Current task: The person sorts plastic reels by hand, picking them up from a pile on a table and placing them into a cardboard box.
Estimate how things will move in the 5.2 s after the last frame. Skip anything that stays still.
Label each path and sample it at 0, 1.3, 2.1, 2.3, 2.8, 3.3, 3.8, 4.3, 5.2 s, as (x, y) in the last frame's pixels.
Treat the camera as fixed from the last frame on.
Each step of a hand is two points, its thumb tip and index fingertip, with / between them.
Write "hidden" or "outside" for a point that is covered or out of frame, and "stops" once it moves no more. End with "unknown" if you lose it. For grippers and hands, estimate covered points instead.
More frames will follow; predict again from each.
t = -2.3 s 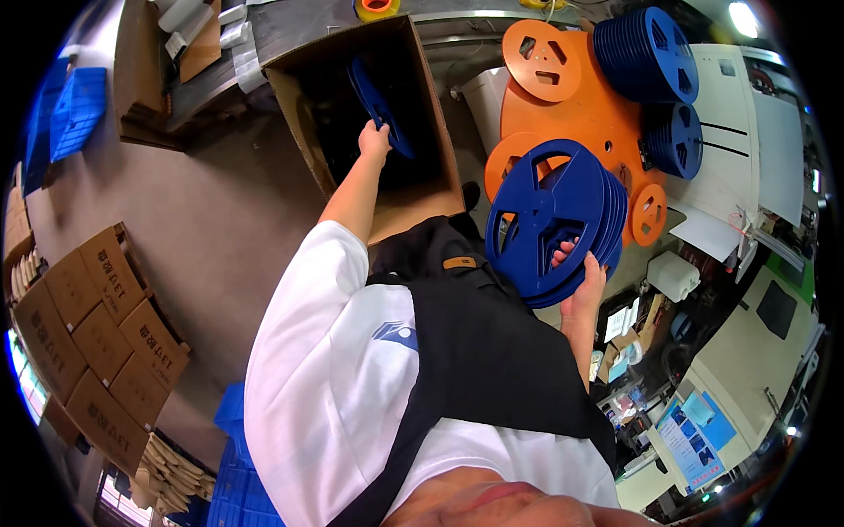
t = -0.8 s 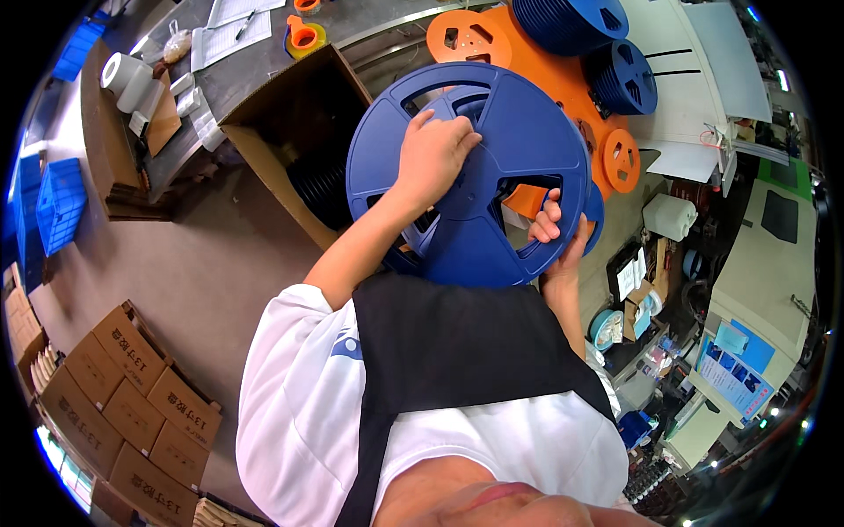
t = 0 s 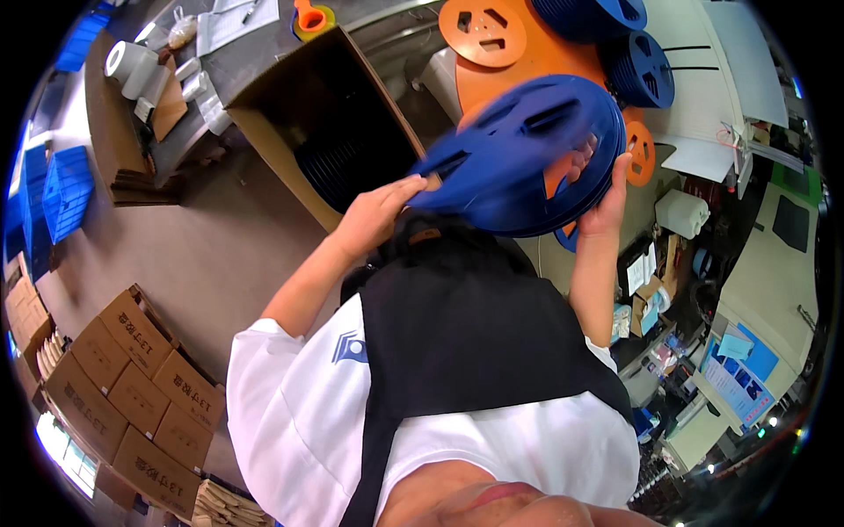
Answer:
blue plastic reel: (508, 142) (414, 113) (318, 156) (326, 131) hidden hidden hidden hidden hidden
blue plastic reel: hidden (523, 172) (518, 173) (520, 173) (527, 179) (517, 130) (509, 85) (468, 99) (396, 126)
small stack of blue reels: (547, 178) (529, 181) (525, 177) (527, 180) (534, 184) (520, 139) (512, 94) (477, 116) hidden
left hand: (406, 205)/(423, 183) (346, 192)/(351, 173) (318, 196)/(316, 183) (328, 159)/(325, 150) (356, 144)/(338, 145) (426, 193)/(446, 165) (367, 159)/(376, 131) (386, 179)/(402, 159) (352, 212)/(356, 195)
right hand: (630, 156)/(587, 134) (570, 167)/(543, 166) (569, 168)/(543, 168) (571, 173)/(546, 173) (577, 184)/(550, 181) (630, 180)/(595, 157) (638, 141)/(607, 116) (616, 116)/(560, 91) (546, 148)/(529, 158)

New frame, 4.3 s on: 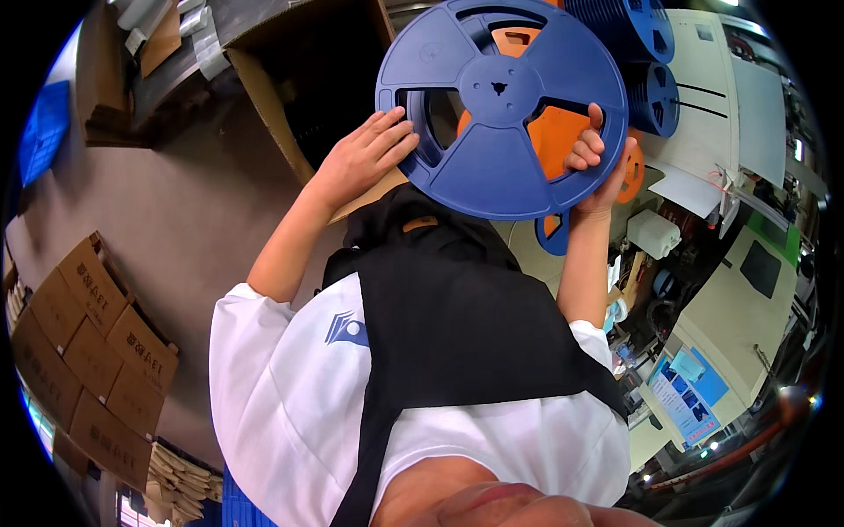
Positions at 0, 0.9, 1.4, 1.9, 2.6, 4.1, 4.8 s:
blue plastic reel: (500, 92) (411, 101) (297, 109) (326, 85) hidden hidden hidden
blue plastic reel: hidden (521, 156) (477, 194) (479, 213) (495, 153) (455, 133) (303, 135)
left hand: (392, 154)/(415, 138) (347, 182)/(353, 165) (300, 145)/(299, 135) (329, 109)/(330, 100) (375, 169)/(369, 134) (366, 200)/(373, 188) (301, 166)/(299, 160)
right hand: (637, 146)/(590, 108) (556, 155)/(536, 160) (505, 202)/(488, 209) (503, 228)/(488, 232) (574, 198)/(546, 195) (623, 189)/(601, 162) (569, 191)/(552, 179)

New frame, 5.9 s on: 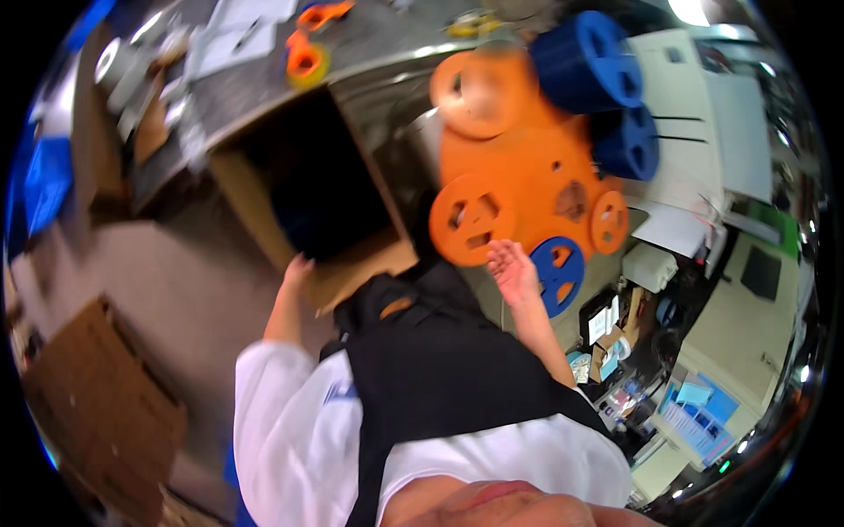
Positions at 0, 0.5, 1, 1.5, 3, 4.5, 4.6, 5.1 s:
tall stack of blue reels: (589, 62) (600, 62) (599, 69) (593, 98) (444, 254) (473, 260) (476, 262) (483, 265)
blue plastic reel: hidden (610, 64) (600, 70) (595, 99) (442, 226) (285, 229) (290, 210) (308, 190)
left hand: (315, 260)/(306, 251) (317, 320)/(310, 312) (334, 333)/(325, 326) (318, 291)/(314, 284) (369, 298)/(392, 277) (301, 263)/(297, 251) (303, 241)/(300, 232) (323, 216)/(313, 208)
right hand: (518, 245)/(504, 242) (562, 53)/(587, 50) (535, 71)/(544, 73) (540, 129)/(541, 127) (578, 244)/(546, 256) (553, 250)/(531, 250) (557, 255)/(536, 255) (562, 269)/(541, 265)

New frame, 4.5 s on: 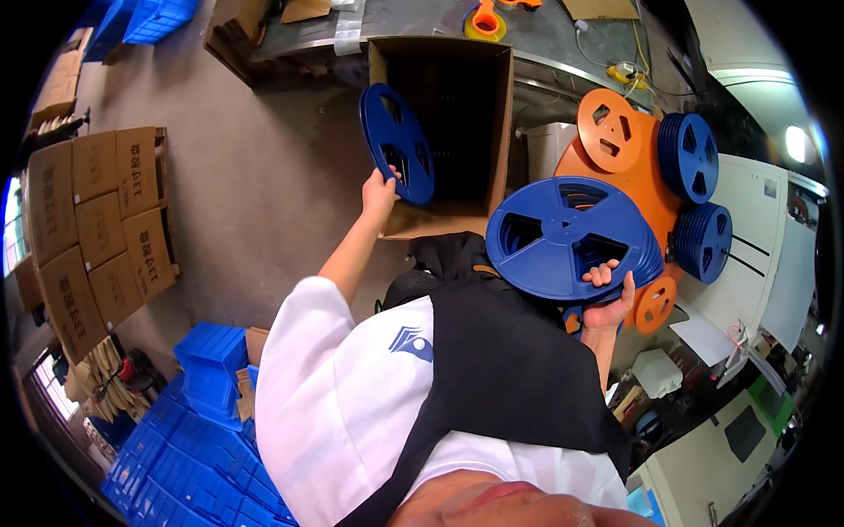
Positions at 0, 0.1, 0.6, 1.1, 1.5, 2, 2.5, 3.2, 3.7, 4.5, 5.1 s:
tall stack of blue reels: (575, 241) (576, 246) (577, 256) (579, 237) (571, 235) (584, 248) (582, 239) (577, 243) (582, 248) (571, 231) (575, 224)
blue plastic reel: (397, 144) (405, 132) (426, 128) hidden hidden hidden hidden hidden hidden hidden hidden
blue plastic reel: (566, 229) (568, 233) (572, 243) (579, 227) (570, 226) (529, 158) (488, 141) (404, 131) (428, 136) hidden hidden
blue plastic reel: hidden hidden hidden hidden hidden (573, 239) (576, 232) (570, 231) (576, 235) (567, 222) (571, 212)
left hand: (394, 180)/(395, 169) (402, 166)/(403, 157) (428, 156)/(422, 145) (467, 230)/(502, 219) (470, 228)/(486, 226) (445, 211)/(452, 206) (425, 206)/(427, 200) (405, 165)/(406, 161) (433, 167)/(405, 145) (470, 242)/(492, 232) (550, 267)/(576, 231)
right hand: (631, 274)/(614, 265) (631, 281)/(616, 272) (630, 296)/(615, 284) (654, 309)/(635, 301) (652, 301)/(631, 293) (641, 272)/(616, 257) (635, 274)/(617, 261) (633, 278)/(617, 268) (635, 283)/(618, 275) (654, 298)/(630, 296) (650, 305)/(622, 302)

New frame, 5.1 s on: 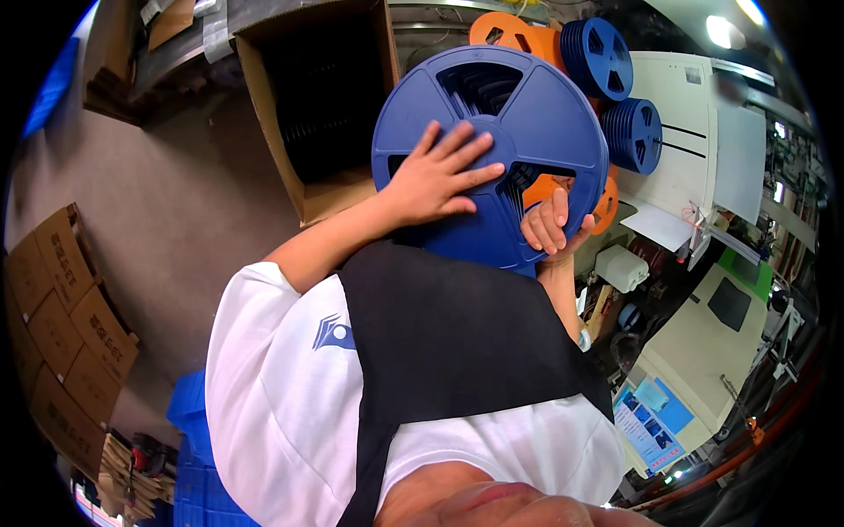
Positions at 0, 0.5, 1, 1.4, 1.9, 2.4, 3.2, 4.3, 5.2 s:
tall stack of blue reels: (491, 155) (490, 156) (487, 172) (520, 176) (513, 175) (504, 181) (506, 162) (510, 165) (536, 168)
blue plastic reel: (483, 145) (481, 145) (481, 153) (405, 103) (388, 114) (282, 129) hidden hidden hidden
blue plastic reel: hidden hidden hidden (508, 174) (502, 170) (494, 172) (502, 153) (423, 95) (425, 103)
left hand: (477, 208)/(494, 163) (485, 215)/(504, 165) (388, 223)/(415, 198) (329, 179)/(338, 163) (317, 188)/(326, 173) (285, 157)/(284, 150) (359, 151)/(353, 114) (369, 189)/(373, 173) (359, 201)/(362, 185)
right hand: (597, 218)/(565, 222) (596, 215)/(566, 220) (601, 198)/(573, 197) (571, 169)/(542, 160) (565, 182)/(545, 179) (561, 189)/(544, 186) (592, 198)/(576, 196) (561, 145)/(536, 141) (559, 186)/(543, 180)

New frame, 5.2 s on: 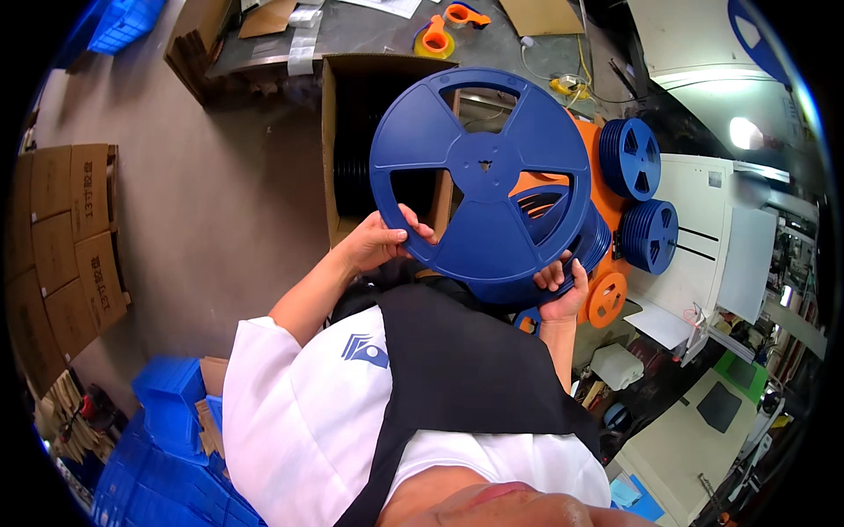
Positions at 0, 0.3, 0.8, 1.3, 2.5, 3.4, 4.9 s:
tall stack of blue reels: (561, 244) (542, 247) (539, 255) (542, 259) (558, 267) (542, 255) (529, 229)
blue plastic reel: (484, 166) (445, 161) (353, 152) (365, 153) hidden hidden hidden
blue plastic reel: hidden (535, 240) (533, 245) (537, 248) (509, 204) (399, 167) hidden
blue plastic reel: hidden hidden hidden hidden (554, 258) (537, 247) (525, 221)
left hand: (408, 234)/(413, 222) (393, 227)/(396, 214) (347, 185)/(352, 182) (373, 182)/(350, 163) (420, 237)/(435, 230) (357, 213)/(360, 202) (434, 240)/(455, 238)
right hand: (578, 262)/(565, 254) (580, 264)/(567, 255) (580, 275)/(568, 265) (580, 283)/(569, 271) (616, 275)/(588, 252) (584, 264)/(571, 259) (621, 292)/(591, 279)

